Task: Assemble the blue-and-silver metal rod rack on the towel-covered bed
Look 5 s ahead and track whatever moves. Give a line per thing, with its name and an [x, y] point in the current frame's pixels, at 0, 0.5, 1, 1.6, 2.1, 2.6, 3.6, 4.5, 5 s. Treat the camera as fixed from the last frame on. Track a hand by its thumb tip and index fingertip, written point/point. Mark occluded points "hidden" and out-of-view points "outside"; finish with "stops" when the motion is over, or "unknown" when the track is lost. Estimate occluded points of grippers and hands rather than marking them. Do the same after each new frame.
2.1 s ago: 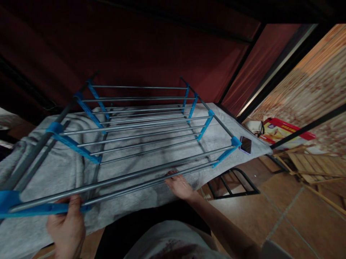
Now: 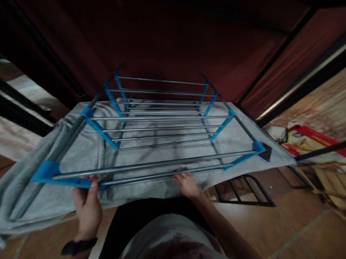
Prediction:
blue-and-silver metal rack: [166, 134] [161, 129] [160, 128] [160, 127] [161, 127] [160, 127] [161, 131] [169, 130] [162, 127]
silver metal rod: [165, 175] [162, 176] [160, 176] [159, 176] [159, 175] [157, 174] [165, 175] [167, 176] [163, 174]
right hand: [175, 179]/[172, 176] [191, 178]/[186, 174] [227, 173]/[226, 169] [225, 171]/[226, 171] [224, 171]/[226, 172] [223, 172]/[225, 172] [224, 172]/[226, 168] [232, 157]/[229, 164] [232, 157]/[229, 164]

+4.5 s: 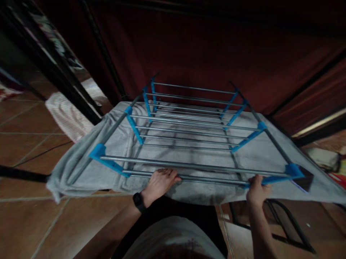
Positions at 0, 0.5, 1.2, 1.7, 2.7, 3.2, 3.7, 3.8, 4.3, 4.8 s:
blue-and-silver metal rack: [190, 133] [185, 130] [185, 129] [186, 131] [187, 132] [182, 129] stops
silver metal rod: [184, 177] [180, 175] [178, 176] [180, 178] [175, 185] [148, 184] [159, 184] [160, 185] [167, 182] [173, 181]
silver metal rod: [184, 180] [184, 180] [184, 180] [184, 180] [184, 180] [180, 176] [179, 159] [179, 156] stops
left hand: [179, 179]/[175, 179] [178, 177]/[175, 174] [189, 181]/[187, 180] [191, 186]/[188, 185] [179, 188]/[178, 188] [146, 186]/[146, 187] [153, 188]/[153, 186] [159, 187]/[159, 186] [178, 184]/[180, 183] [183, 183]/[184, 182]
right hand: [257, 174]/[253, 181] [258, 173]/[253, 180] [258, 173]/[252, 181] [256, 174]/[253, 177] [248, 184]/[252, 183] [210, 183]/[206, 177] unknown

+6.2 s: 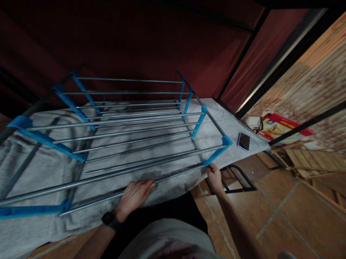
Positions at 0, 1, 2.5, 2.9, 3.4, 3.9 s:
blue-and-silver metal rack: [138, 129] [137, 131] [146, 136] [147, 137] [150, 138] [149, 132]
silver metal rod: [141, 187] [144, 185] [150, 185] [153, 185] [152, 183] [151, 181]
silver metal rod: [145, 160] [145, 160] [145, 160] [145, 160] [145, 160] [153, 162]
left hand: [153, 186]/[155, 185] [154, 185]/[156, 183] [72, 215]/[70, 213] [74, 215]/[74, 213] [81, 211]/[79, 208] [82, 207]/[79, 203]
right hand: [208, 170]/[205, 167] [206, 172]/[207, 165] [151, 186]/[144, 186] [153, 186]/[146, 185] [157, 185]/[151, 180] [170, 160]/[166, 160]

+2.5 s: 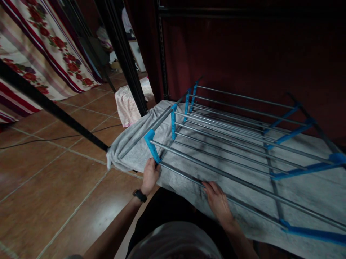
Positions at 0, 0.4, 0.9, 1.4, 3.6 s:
blue-and-silver metal rack: [222, 144] [222, 145] [223, 147] [222, 141] [210, 136]
silver metal rod: [212, 163] [212, 163] [212, 163] [215, 169] [212, 162]
right hand: [207, 190]/[201, 184] [209, 191]/[202, 185] [214, 194]/[210, 184] [233, 181]/[227, 177] [307, 219]/[293, 214]

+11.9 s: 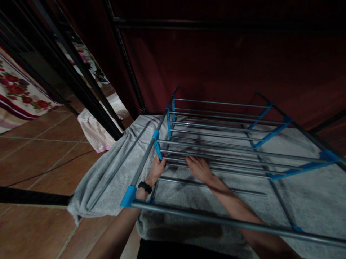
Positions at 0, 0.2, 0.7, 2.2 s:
right hand: [187, 163]/[184, 163] [187, 163]/[185, 163] [186, 162]/[185, 163] [196, 182]/[190, 178]

